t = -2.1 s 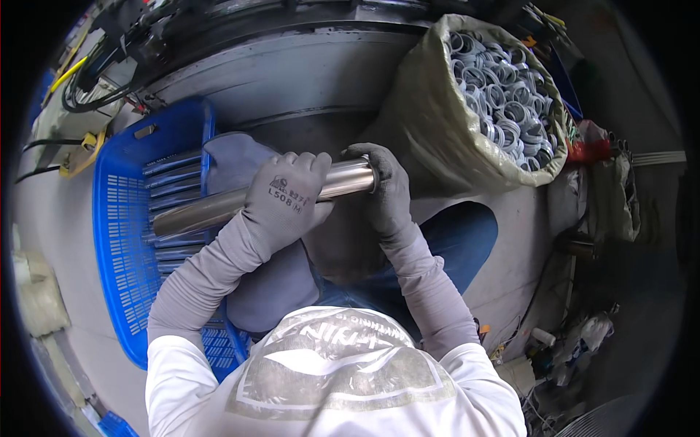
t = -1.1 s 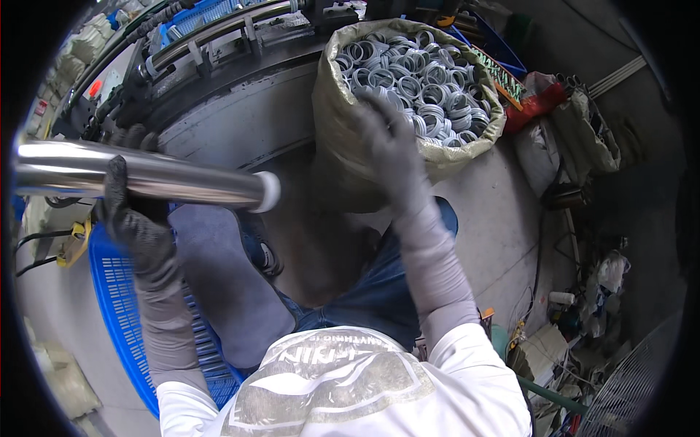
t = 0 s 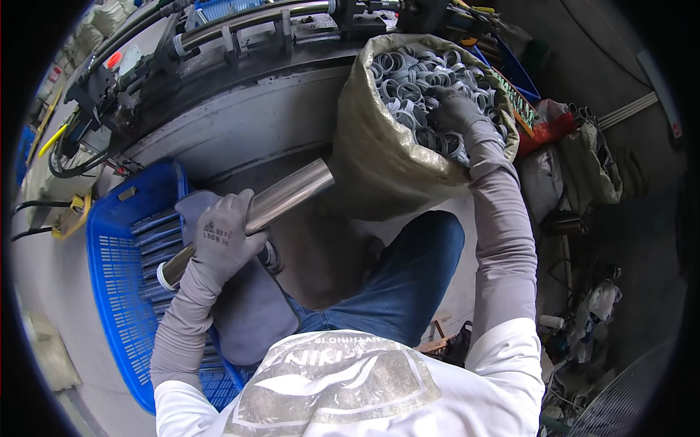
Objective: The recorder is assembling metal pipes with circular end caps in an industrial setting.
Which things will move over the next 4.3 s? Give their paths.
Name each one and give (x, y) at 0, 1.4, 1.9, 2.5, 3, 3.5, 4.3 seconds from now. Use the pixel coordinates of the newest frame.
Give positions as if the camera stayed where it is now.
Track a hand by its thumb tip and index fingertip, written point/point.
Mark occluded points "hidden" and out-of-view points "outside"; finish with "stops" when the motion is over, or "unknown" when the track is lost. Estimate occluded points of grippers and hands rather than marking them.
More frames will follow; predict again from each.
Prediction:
shiny steel pipe: (246, 222) (252, 226) (239, 230) (226, 49) (254, 18) (265, 17) (265, 17)
grey plastic ring cap: (165, 276) (163, 269) (155, 282) (128, 110) (168, 55) hidden hidden
grey plastic ring cap: hidden (340, 188) (319, 187) (335, 20) (337, 6) hidden hidden
grey plastic ring cap: hidden hidden hidden (429, 92) (334, 195) (367, 179) (342, 184)
left hand: (258, 233)/(249, 196) (265, 244)/(259, 202) (235, 250)/(227, 210) (231, 64)/(233, 28) (254, 27)/(257, 6) (165, 236)/(154, 221) (183, 257)/(174, 248)
right hand: (434, 115)/(434, 99) (339, 173)/(326, 169) (421, 125)/(430, 111) (426, 107)/(431, 88) (331, 197)/(327, 190) (371, 171)/(359, 172) (352, 159)/(322, 166)

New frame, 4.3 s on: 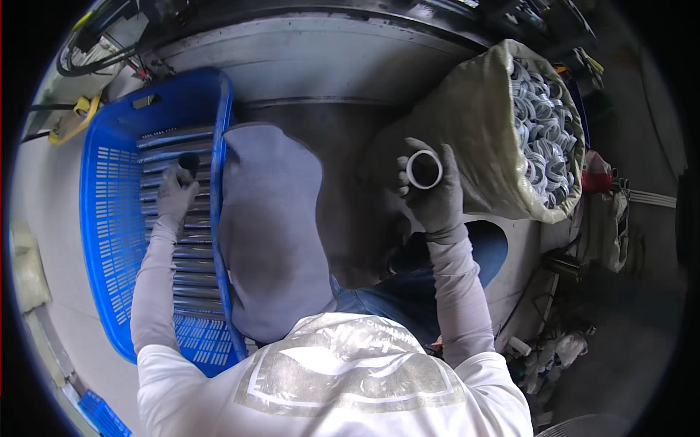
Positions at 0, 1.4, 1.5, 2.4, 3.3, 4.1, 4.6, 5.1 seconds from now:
shiny steel pipe: (186, 184) (283, 113) (205, 77) (370, 205) (322, 182) (321, 184) (433, 62) outside
grey plastic ring cap: (424, 170) (426, 176) (368, 182) (215, 238) (201, 248) (195, 241) (205, 80) outside
grey plastic ring cap: hidden hidden hidden (442, 180) (433, 160) (434, 168) (486, 74) outside
grey plastic ring cap: hidden hidden hidden hidden hidden (525, 180) (457, 183) (434, 183)
left hand: (196, 187)/(186, 174) (214, 87)/(250, 49) (258, 65)/outside (341, 214)/(357, 165) (316, 202)/(324, 155) (319, 206)/(330, 158) (376, 79)/(410, 23) outside
right hand: (445, 149)/(409, 142) (488, 168)/(483, 145) (548, 147)/(570, 142) (465, 174)/(447, 156) (517, 141)/(539, 121) (532, 195)/(527, 157) (473, 188)/(444, 163) (442, 183)/(427, 162)

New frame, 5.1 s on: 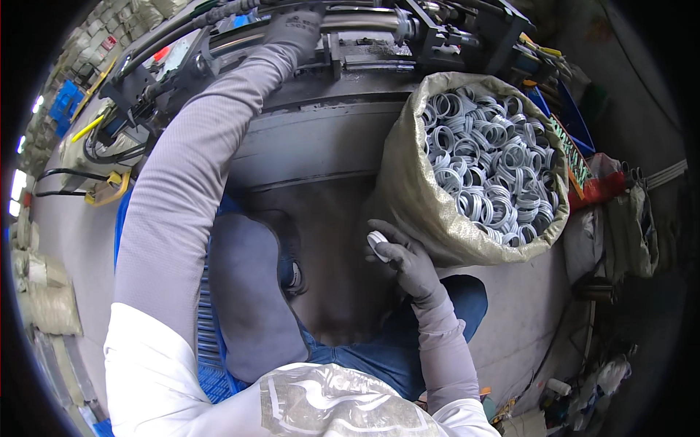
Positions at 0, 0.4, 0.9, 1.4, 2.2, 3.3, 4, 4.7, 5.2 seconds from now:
shiny steel pipe: (304, 24) (152, 144) stops
shiny steel pipe: hidden hidden (206, 328) (239, 309) (259, 277) (212, 180) (288, 269) stops
grey plastic ring cap: (208, 49) hidden hidden hidden hidden hidden (220, 64) stops
grey plastic ring cap: (401, 25) hidden hidden hidden hidden (411, 47) hidden hidden hidden
grey plastic ring cap: (378, 246) (382, 241) (400, 235) (408, 245) (353, 263) (216, 285) (193, 293) stops
grey plastic ring cap: hidden hidden hidden hidden hidden hidden (426, 234) (389, 252) (372, 250)
left hand: (317, 34)/(322, 4) (305, 79)/(314, 42) (208, 322)/(208, 315) (256, 306)/(256, 304) (320, 278)/(312, 255) (231, 223)/(221, 185) (295, 281)/(295, 245) (302, 284)/(301, 246) (301, 283)/(301, 242)
right hand: (381, 245)/(373, 227) (377, 254)/(371, 226) (397, 243)/(391, 233) (401, 250)/(404, 227) (349, 252)/(340, 236) (464, 173)/(475, 162) (416, 230)/(409, 207) (374, 240)/(374, 224) (385, 224)/(368, 221)

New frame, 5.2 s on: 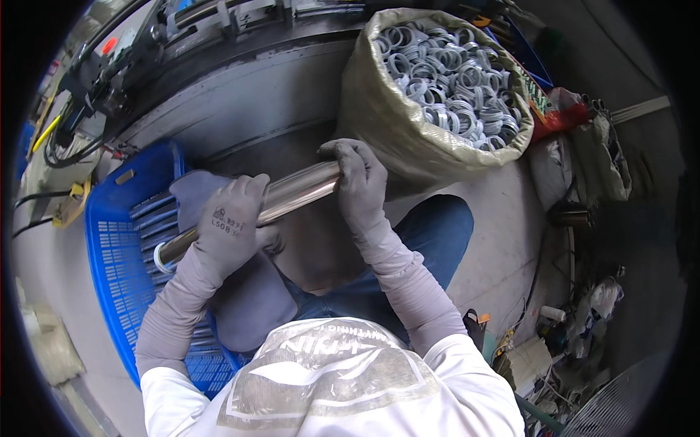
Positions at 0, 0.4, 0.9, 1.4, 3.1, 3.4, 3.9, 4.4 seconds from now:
shiny steel pipe: (252, 211) (245, 206) (245, 205) (225, 68) outside stops
shiny steel pipe: hidden hidden hidden hidden (209, 300) (161, 256) (242, 224) (240, 225)
grey plastic ring cap: (163, 258) (157, 262) (155, 261) (123, 153) hidden hidden hidden hidden
grey plastic ring cap: (339, 175) (336, 161) (336, 164) (345, 23) hidden hidden hidden hidden
grey plastic ring cap: hidden hidden (434, 87) (356, 136) (360, 149) (340, 164) (340, 180) (331, 186)
left hand: (272, 228)/(265, 184) (248, 226)/(241, 186) (245, 228)/(239, 189) (233, 86)/(231, 47) (224, 285)/(226, 284) (164, 258)/(154, 246) (281, 222)/(277, 179) (285, 227)/(280, 180)
right hand: (348, 145)/(330, 147) (425, 86)/(430, 60) (431, 103)/(448, 64) (359, 142)/(366, 110) (355, 163)/(349, 138) (342, 149)/(327, 140) (332, 173)/(321, 157) (325, 175)/(313, 165)

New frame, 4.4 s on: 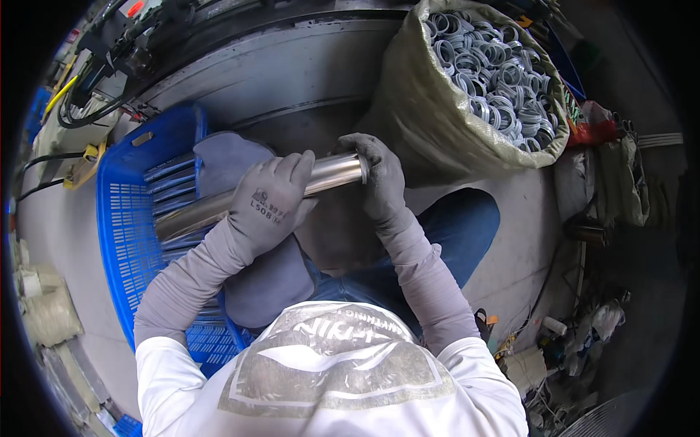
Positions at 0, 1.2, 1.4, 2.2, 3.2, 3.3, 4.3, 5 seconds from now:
shiny steel pipe: (260, 197) (281, 163) (283, 171) (288, 174) (270, 174) (270, 174) outside outside
grey plastic ring cap: (362, 167) (177, 217) (172, 214) (175, 209) (166, 224) (166, 223) (170, 7) hidden
grey plastic ring cap: hidden hidden (455, 79) (398, 149) (369, 138) (369, 138) outside hidden
grey plastic ring cap: hidden hidden hidden hidden hidden hidden (374, 152) (398, 147)
left hand: (308, 204)/(309, 155) (280, 185)/(280, 133) (288, 193)/(292, 144) (294, 195)/(298, 148) (264, 195)/(265, 149) (264, 194)/(265, 149) outside (275, 18)/outside
right hand: (359, 154)/(344, 143) (464, 93)/(458, 62) (465, 85)/(460, 68) (398, 130)/(387, 121) (493, 120)/(486, 98) (496, 117)/(488, 98) (382, 162)/(380, 126) (402, 139)/(395, 137)

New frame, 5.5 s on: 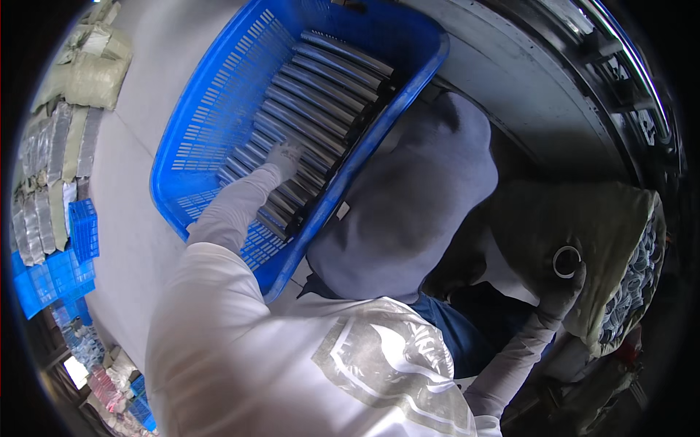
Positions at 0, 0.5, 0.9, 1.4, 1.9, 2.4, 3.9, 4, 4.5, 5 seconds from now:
shiny steel pipe: (284, 164) (290, 162) (421, 135) (507, 220) (565, 233) (635, 143) (534, 242) (536, 242) (515, 207) (508, 205)
grey plastic ring cap: (567, 262) (558, 255) (553, 258) (546, 260) (571, 279) hidden (415, 160) (417, 159) (405, 157) (393, 150)
grey plastic ring cap: hidden hidden hidden hidden hidden hidden (575, 272) (574, 273) (568, 237) (562, 238)
left hand: (311, 159)/(317, 147) (323, 166)/(324, 158) (440, 151)/(482, 114) (507, 248)/(544, 228) (514, 281)/(544, 254) (583, 171)/(604, 136) (497, 237)/(536, 210) (497, 235)/(536, 209) (484, 208)/(523, 181) (479, 206)/(517, 177)
right hand: (565, 269)/(576, 255) (556, 254)/(567, 239) (575, 255)/(560, 228) (556, 251)/(555, 234) (578, 270)/(584, 255) (616, 294)/(618, 299) (592, 281)/(587, 247) (590, 278)/(589, 247) (619, 317)/(630, 312) (602, 311)/(607, 304)

